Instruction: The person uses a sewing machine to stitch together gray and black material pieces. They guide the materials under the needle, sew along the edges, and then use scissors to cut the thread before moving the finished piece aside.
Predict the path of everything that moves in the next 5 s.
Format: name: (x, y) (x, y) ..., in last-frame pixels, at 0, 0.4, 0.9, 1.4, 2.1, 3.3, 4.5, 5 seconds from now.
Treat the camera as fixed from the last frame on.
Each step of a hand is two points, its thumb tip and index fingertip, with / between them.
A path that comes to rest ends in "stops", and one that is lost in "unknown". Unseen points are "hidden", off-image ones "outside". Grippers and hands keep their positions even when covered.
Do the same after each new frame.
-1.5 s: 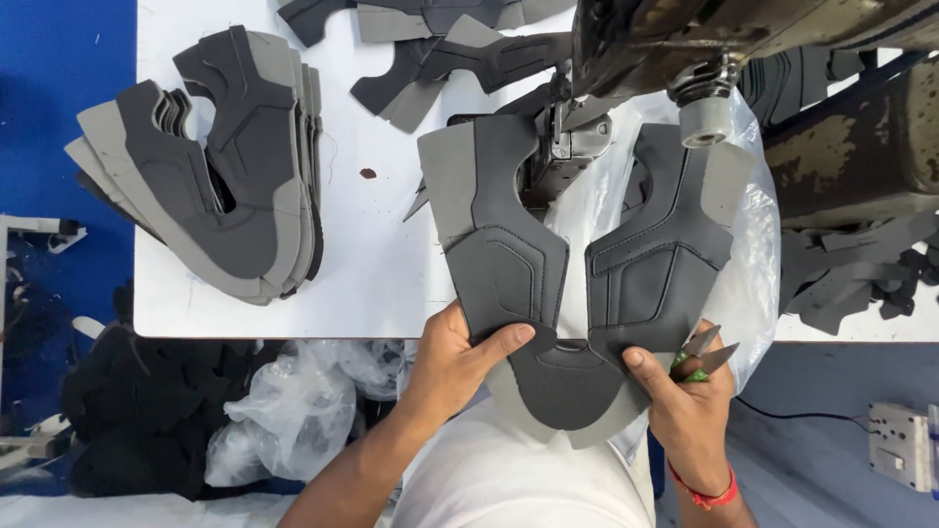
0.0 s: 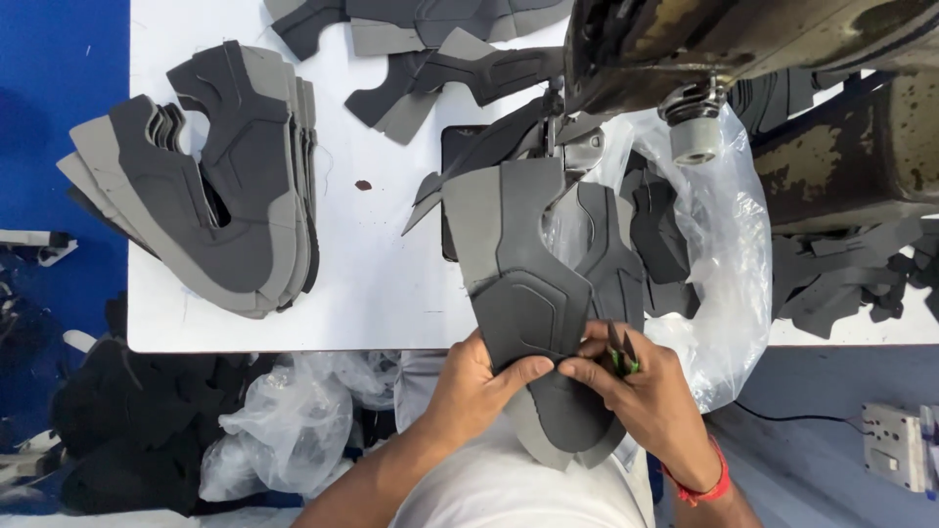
gray and black shoe upper: (546, 315) (566, 311) (587, 297) (582, 264) (585, 198) (582, 149) (547, 166) (545, 161)
small green-handled scissors: (619, 352) (651, 361) (667, 362) (657, 350) (664, 265) (659, 174) (655, 172) (648, 239)
left hand: (547, 363)/(542, 340) (549, 340)/(547, 312) (551, 277)/(520, 297) (550, 246)/(527, 262) (553, 157)/(527, 178) (545, 163)/(534, 137) (547, 154)/(546, 80) (541, 129)/(565, 66)
right hand: (572, 365)/(577, 333) (593, 370)/(605, 342) (610, 368)/(631, 333) (597, 358)/(642, 288) (599, 270)/(646, 190) (604, 182)/(629, 156) (604, 158)/(624, 135) (604, 228)/(593, 221)

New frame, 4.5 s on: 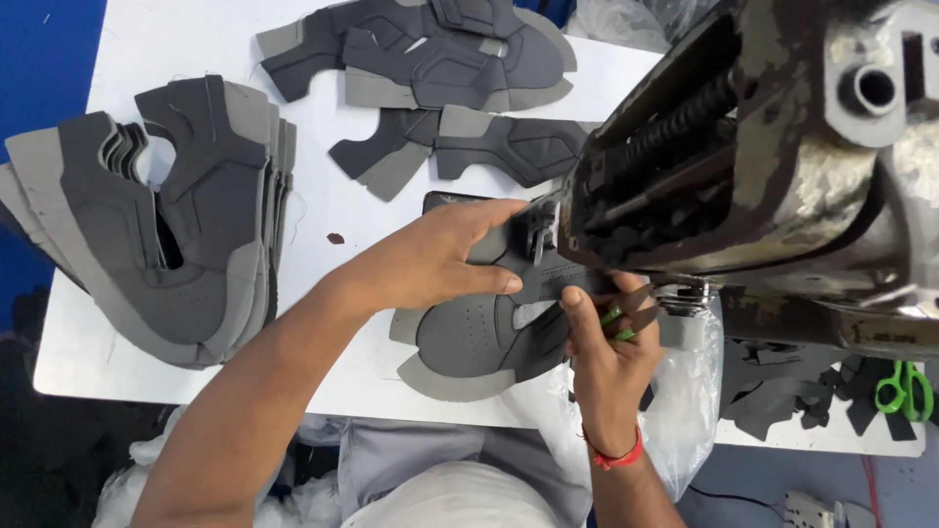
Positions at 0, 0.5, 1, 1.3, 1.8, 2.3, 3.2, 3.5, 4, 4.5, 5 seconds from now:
gray and black shoe upper: (516, 305) (517, 306) (557, 321) (583, 320) (557, 310) (543, 265) (525, 245) (526, 252) (512, 447) stops
gray and black shoe upper: (511, 147) (511, 147) (511, 147) (511, 147) (511, 147) (511, 147) (511, 147) (511, 147) (352, 104) (319, 197) (312, 188)
small green-handled scissors: (624, 317) (607, 377) (612, 406) (677, 385) (631, 378) (650, 354) (652, 333) (644, 371) (631, 436) (400, 331) (380, 343)
left hand: (519, 288)/(528, 203) (516, 260)/(549, 197) (526, 247)/(553, 180) (526, 252)/(523, 187) (525, 233)/(524, 194) (517, 271)/(523, 250) (524, 263)/(515, 241) (401, 195)/(385, 170) (335, 109)/(303, 31) (215, 337)/(140, 270) (184, 366)/(95, 302)
right hand: (575, 292)/(599, 269) (566, 357)/(556, 343) (600, 379)/(580, 405) (644, 352)/(640, 384) (569, 348)/(594, 371) (597, 330)/(608, 351) (603, 311)/(607, 353) (662, 346)/(642, 369) (607, 438)/(608, 411) (348, 339)/(411, 294) (315, 354)/(374, 307)

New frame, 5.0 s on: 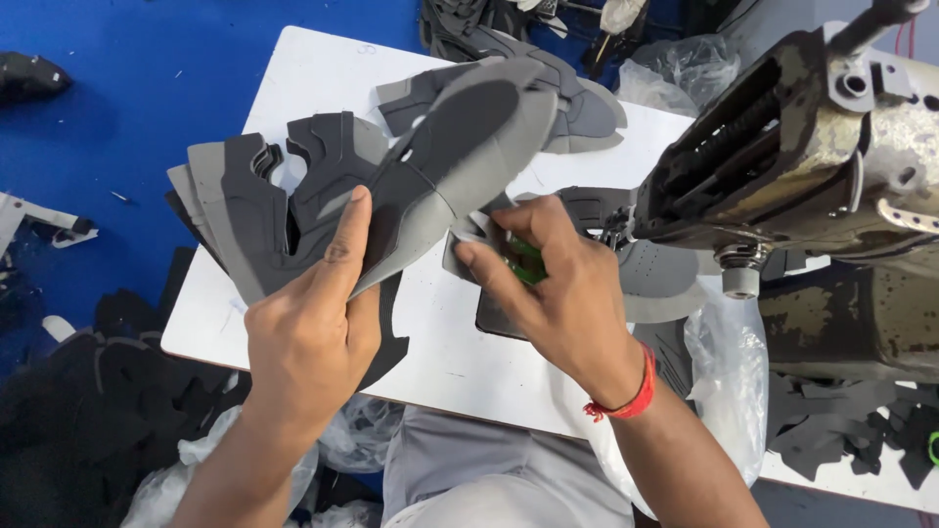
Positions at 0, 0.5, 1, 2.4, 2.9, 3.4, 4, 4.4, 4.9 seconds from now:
gray and black shoe upper: (624, 264) (624, 264) (624, 264) (551, 202) (538, 218) stops
gray and black shoe upper: (437, 173) (408, 168) (490, 101) stops
small green-handled scissors: (509, 252) (507, 270) hidden (678, 299) hidden hidden (677, 390) (671, 392) (713, 418)
left hand: (369, 262)/(357, 189) (348, 268)/(334, 200) (464, 240)/(464, 229) (576, 230)/(582, 247) (549, 256)/(554, 288) (562, 314)/(553, 338) (570, 324)/(558, 346) (575, 326)/(563, 345) (557, 327)/(554, 351)
right hand: (466, 254)/(506, 229) (472, 272)/(502, 266) (583, 398)/(572, 376) (652, 279)/(652, 261) unknown

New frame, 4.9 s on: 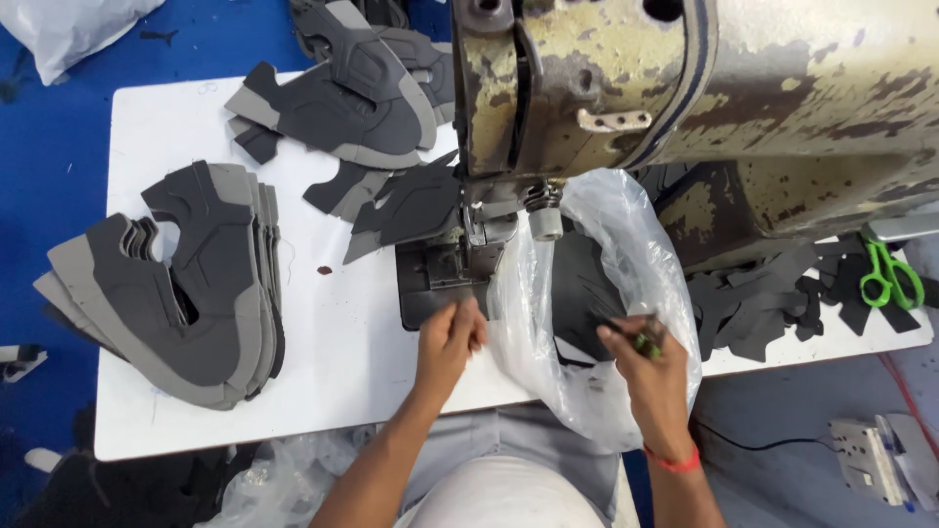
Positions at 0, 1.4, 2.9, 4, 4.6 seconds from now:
gray and black shoe upper: (176, 293) (183, 277) (517, 362) (482, 356) (471, 360)
small green-handled scissors: (643, 340) (559, 421) (722, 398) (514, 427) (533, 399)
small black fabric piece: hidden (482, 403) (642, 344) hidden hidden
left hand: (469, 302)/(479, 325) (189, 291)/(133, 300) (457, 370)/(456, 332) (444, 395)/(450, 382) (435, 394)/(443, 363)
right hand: (604, 331)/(612, 334) (528, 412)/(519, 398) (669, 374)/(667, 365) (473, 426)/(474, 396) (508, 402)/(497, 375)

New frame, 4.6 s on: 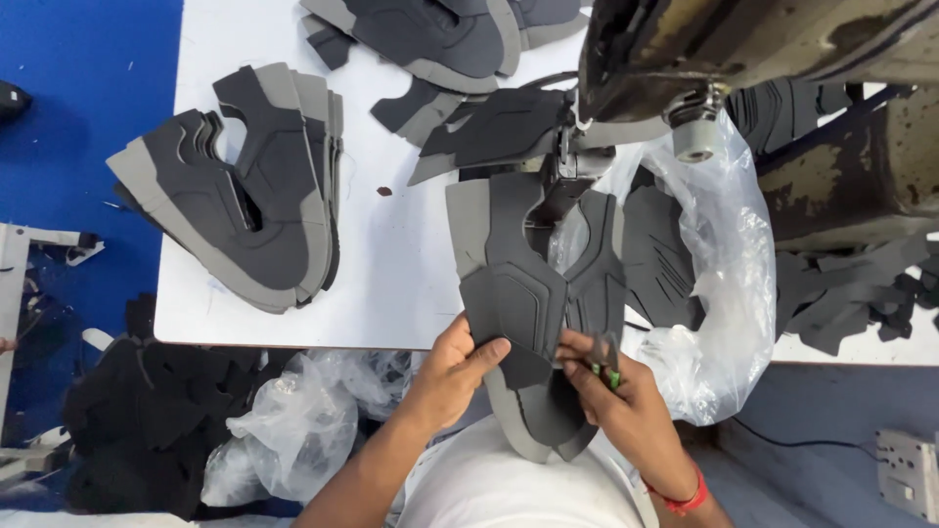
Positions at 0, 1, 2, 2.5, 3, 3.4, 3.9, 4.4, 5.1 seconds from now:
gray and black shoe upper: (536, 315) (540, 317) (569, 324) (551, 306) (550, 319) (568, 324) (584, 318) (586, 313) (583, 280)
small green-handled scissors: (606, 364) (599, 365) (692, 370) (696, 353) (623, 353) (655, 372) (668, 372) (658, 372) (659, 345)
left hand: (505, 345)/(512, 314) (529, 362)/(532, 351) (529, 347)/(528, 332) (534, 341)/(532, 323) (547, 364)/(544, 338) (567, 379)/(563, 352) (548, 317)/(532, 324) (556, 285)/(544, 291) (562, 235)/(531, 252)
right hand: (579, 363)/(567, 334) (560, 372)/(561, 346) (630, 360)/(646, 329) (645, 335)/(664, 325) (575, 362)/(579, 329) (595, 378)/(606, 351) (610, 376)/(633, 334) (604, 376)/(631, 318) (599, 344)/(645, 272)

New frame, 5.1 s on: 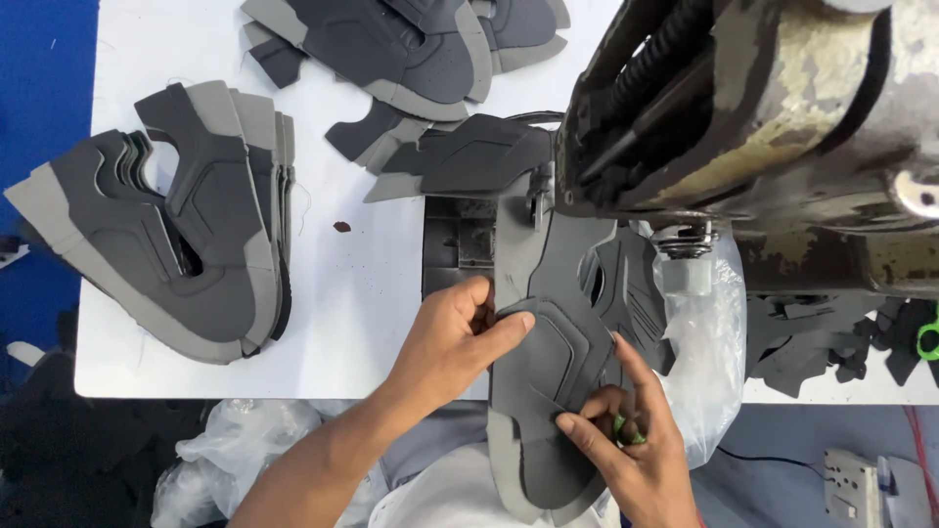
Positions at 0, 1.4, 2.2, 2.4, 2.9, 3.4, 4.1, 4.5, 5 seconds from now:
gray and black shoe upper: (550, 359) (555, 265) (535, 248) (524, 252) (516, 270) (517, 273) (526, 254) (529, 252) (535, 248)
small green-handled scissors: (628, 428) (639, 295) (622, 259) (615, 265) (624, 275) (634, 278) (580, 340) (620, 324) (565, 353)
left hand: (529, 321)/(494, 335) (514, 280)/(509, 239) (518, 203)/(542, 176) (516, 199)/(549, 186) (522, 254)/(511, 163) (521, 260)/(530, 177) (528, 204)/(564, 128) (525, 201)/(514, 126) (535, 164)/(530, 153)
right hand: (566, 424)/(616, 341) (575, 295)/(605, 237) (557, 266)/(580, 273) (544, 261)/(560, 280) (571, 270)/(582, 274) (569, 265)/(594, 228) (552, 322)/(523, 318) (598, 303)/(599, 335) (540, 355)/(539, 341)

